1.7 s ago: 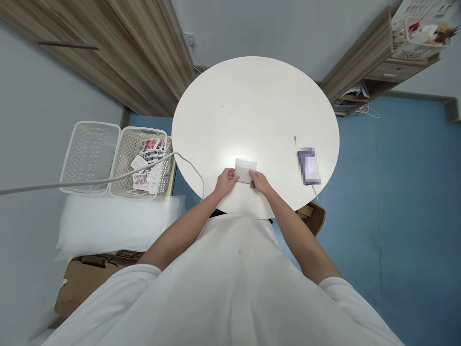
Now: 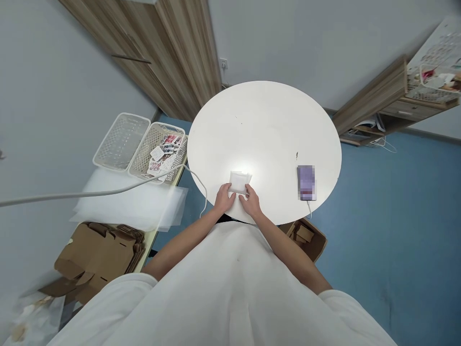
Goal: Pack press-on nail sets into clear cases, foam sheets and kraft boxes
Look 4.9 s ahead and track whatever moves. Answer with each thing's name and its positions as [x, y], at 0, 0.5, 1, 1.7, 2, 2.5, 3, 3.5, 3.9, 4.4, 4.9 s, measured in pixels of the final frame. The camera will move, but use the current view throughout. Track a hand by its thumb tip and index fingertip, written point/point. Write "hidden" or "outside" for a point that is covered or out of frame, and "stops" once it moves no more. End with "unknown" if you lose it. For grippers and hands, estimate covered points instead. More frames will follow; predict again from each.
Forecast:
clear plastic nail case: [240, 183] [221, 170] [201, 153] stops
flat kraft box blank: [94, 259] [94, 259] [94, 259] [94, 259] [94, 259] [94, 259] [94, 259] [94, 259] [94, 259] [105, 256] [88, 259]
left hand: [234, 194]/[232, 184] [217, 185]/[215, 174] [198, 168]/[198, 157] [198, 170]/[195, 156] [196, 173]/[193, 160] [188, 196]/[186, 185] [166, 220]/[163, 208] [123, 253]/[125, 241] [112, 283]/[104, 274] [126, 274]/[127, 268] [104, 281]/[116, 272]
right hand: [241, 196]/[245, 183] [221, 187]/[227, 173] [200, 168]/[210, 157] [200, 171]/[212, 158] [203, 178]/[212, 162] [205, 193]/[209, 175] [184, 204]/[181, 192] [145, 224]/[146, 218] [133, 247]/[130, 241] [136, 250]/[131, 247] [113, 255]/[109, 232]

